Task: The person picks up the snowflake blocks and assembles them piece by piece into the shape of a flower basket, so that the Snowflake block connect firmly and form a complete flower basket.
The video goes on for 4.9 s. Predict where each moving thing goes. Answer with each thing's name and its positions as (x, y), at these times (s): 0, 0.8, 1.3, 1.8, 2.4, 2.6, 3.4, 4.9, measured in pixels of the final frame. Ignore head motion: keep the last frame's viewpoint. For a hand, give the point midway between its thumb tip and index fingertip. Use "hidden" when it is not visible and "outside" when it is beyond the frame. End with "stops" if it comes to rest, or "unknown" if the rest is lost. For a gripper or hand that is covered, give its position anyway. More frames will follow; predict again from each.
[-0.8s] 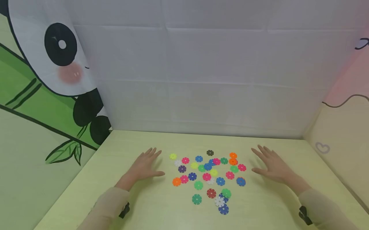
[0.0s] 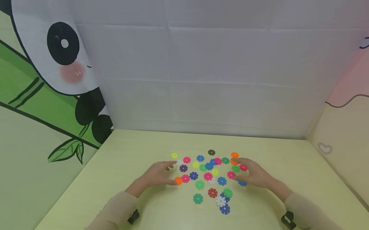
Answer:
orange snowflake block: (178, 181) (178, 181) (180, 179) (189, 174) (196, 172) (197, 173) (198, 170) (196, 174)
blue snowflake block: (222, 181) (222, 181) (222, 180) (209, 170) (204, 169) (204, 169) (205, 167) (200, 168)
left hand: (172, 173) (175, 180) (176, 179) (184, 172) (192, 169) (193, 170) (194, 168) (190, 172)
right hand: (228, 168) (215, 178) (216, 179) (204, 171) (199, 168) (198, 169) (201, 166) (221, 179)

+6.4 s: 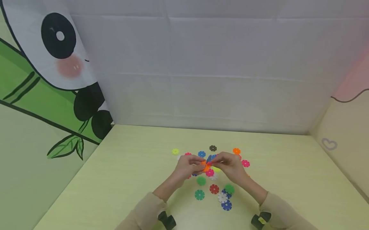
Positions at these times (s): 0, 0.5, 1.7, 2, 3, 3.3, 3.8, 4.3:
blue snowflake block: (246, 181) (246, 181) (220, 165) (216, 166) (216, 169) (215, 170) (210, 169) (210, 167)
right hand: (207, 164) (229, 168) (216, 167) (211, 168) (210, 170) (211, 171) (234, 173) (235, 176)

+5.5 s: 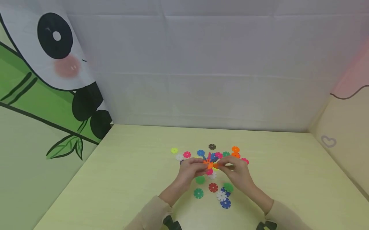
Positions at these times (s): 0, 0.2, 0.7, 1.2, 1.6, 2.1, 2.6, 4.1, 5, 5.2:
orange snowflake block: (210, 165) (210, 166) (210, 165) (210, 164) (208, 171) (199, 170) (207, 169) (206, 168) (209, 170) (209, 175)
pink snowflake block: (209, 157) (210, 157) (210, 157) (209, 155) (205, 160) (196, 160) (200, 161) hidden hidden hidden
blue snowflake block: (214, 159) (215, 159) (214, 159) (214, 157) (210, 161) (202, 162) (207, 161) (204, 159) (204, 164) (203, 166)
orange snowflake block: (217, 165) (216, 166) (215, 164) (216, 162) (213, 167) (212, 165) (210, 163) (210, 161) hidden hidden
green snowflake block: (228, 187) (228, 187) (228, 187) (228, 187) (228, 187) (229, 186) (217, 168) (213, 166) (214, 164) (212, 168)
left hand: (201, 161) (201, 161) (202, 162) (200, 161) (202, 160) (194, 161) (198, 159) (196, 159) (198, 159) (201, 164)
right hand: (212, 166) (210, 167) (209, 165) (212, 164) (210, 167) (222, 185) (213, 170) (208, 167) (209, 169) (209, 171)

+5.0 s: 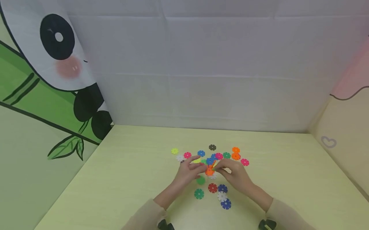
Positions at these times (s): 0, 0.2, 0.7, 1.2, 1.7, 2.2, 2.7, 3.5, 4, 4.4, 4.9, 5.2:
orange snowflake block: (210, 171) (209, 176) (203, 174) (204, 171) (208, 170) (208, 171) (199, 168) (210, 162) stops
blue snowflake block: (204, 166) (204, 167) (197, 167) (199, 164) (202, 163) (202, 162) (193, 162) (203, 155) (201, 154) (200, 154) (202, 156) (202, 157)
orange snowflake block: hidden hidden (203, 169) (204, 166) (208, 163) (207, 162) (198, 161) (207, 155) stops
green snowflake block: (215, 165) (213, 170) (209, 170) (209, 166) (213, 164) (213, 164) (204, 163) (208, 157) (210, 153) stops
white snowflake block: (222, 196) (222, 196) (222, 195) (219, 181) (214, 170) (215, 170) (206, 168) (211, 161) (215, 157) (215, 157) (214, 160) (213, 161)
dark blue snowflake block: (223, 188) (223, 188) (223, 188) (223, 188) (223, 188) (223, 188) (224, 187) (220, 164) (218, 162) stops
left hand: (199, 160) (202, 166) (195, 166) (197, 163) (200, 161) (199, 160) (191, 160) (200, 155) (198, 153) (197, 153) (199, 155) (200, 155)
right hand: (210, 170) (209, 173) (215, 194) (213, 180) (209, 170) (211, 170) (217, 185) (212, 165) (212, 165) stops

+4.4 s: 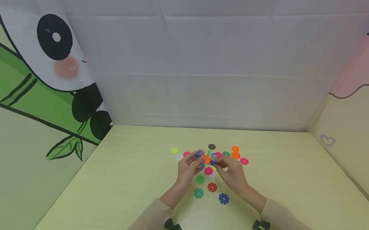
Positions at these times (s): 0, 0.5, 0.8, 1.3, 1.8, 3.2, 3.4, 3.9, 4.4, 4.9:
orange snowflake block: (206, 160) (208, 161) (208, 161) (206, 169) (200, 169) (205, 164) (199, 164) (197, 166) (199, 163) (203, 167)
orange snowflake block: (204, 153) (204, 154) (205, 155) (200, 164) (195, 164) (199, 160) (193, 161) (192, 162) (194, 158) (198, 161)
green snowflake block: (209, 153) (210, 154) (211, 155) (204, 162) (199, 162) (203, 157) (196, 158) (196, 159) (199, 160) (203, 161)
white snowflake block: (213, 157) (212, 159) (211, 161) (210, 164) (204, 164) hidden hidden hidden hidden (208, 163)
dark blue snowflake block: (213, 163) (214, 163) (213, 163) (213, 170) (207, 169) (210, 163) (205, 164) (204, 167) (205, 164) (209, 170)
dark blue snowflake block: (224, 199) (224, 199) (224, 199) (224, 199) (224, 198) (210, 167) (205, 169) (204, 171) (206, 167) (208, 174)
pink snowflake block: (244, 161) (244, 161) (244, 161) (244, 161) (244, 161) (244, 161) (244, 161) (243, 161) (227, 155) (214, 158)
left hand: (196, 153) (198, 155) (198, 155) (199, 163) (194, 162) (198, 158) (192, 159) (191, 160) (192, 157) (196, 159)
right hand: (209, 164) (208, 164) (208, 163) (210, 173) (218, 195) (207, 168) (218, 162) (238, 162) (223, 154) (208, 157)

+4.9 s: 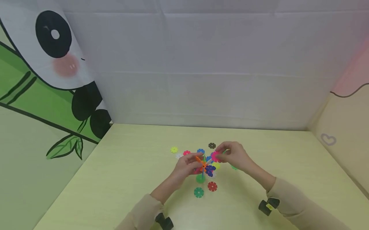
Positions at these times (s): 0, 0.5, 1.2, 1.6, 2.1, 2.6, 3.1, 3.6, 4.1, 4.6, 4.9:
orange snowflake block: (204, 165) (206, 166) (205, 167) (200, 166) (199, 165) (201, 161) (204, 160) (203, 160) (204, 170) (194, 167) (195, 167)
orange snowflake block: (199, 160) (200, 160) (200, 161) (194, 161) (192, 160) (195, 156) (197, 156) (196, 156) (197, 169) (187, 166) (188, 167)
green snowflake block: (205, 159) (206, 159) (206, 159) (201, 159) (201, 157) (201, 155) (201, 153) (200, 153) (199, 164) (188, 161) (190, 161)
dark blue snowflake block: (210, 168) (212, 168) (212, 169) (207, 168) (205, 167) (208, 161) (210, 160) (209, 161) (211, 173) (201, 169) (202, 170)
pink snowflake block: (216, 157) (217, 156) (215, 160) (210, 158) (208, 158) (210, 150) (211, 150) (210, 150) (207, 158) (196, 155) (198, 155)
green snowflake block: (235, 167) (235, 167) (235, 167) (235, 167) (237, 165) (224, 160) (218, 157) (214, 158) (214, 163) (204, 160) (206, 160)
left hand: (197, 158) (199, 158) (201, 159) (195, 159) (193, 158) (195, 154) (196, 153) (196, 154) (200, 161) (190, 159) (192, 159)
right hand: (210, 155) (211, 155) (207, 158) (219, 153) (230, 165) (218, 159) (211, 157) (208, 158) (207, 161) (211, 163) (210, 165)

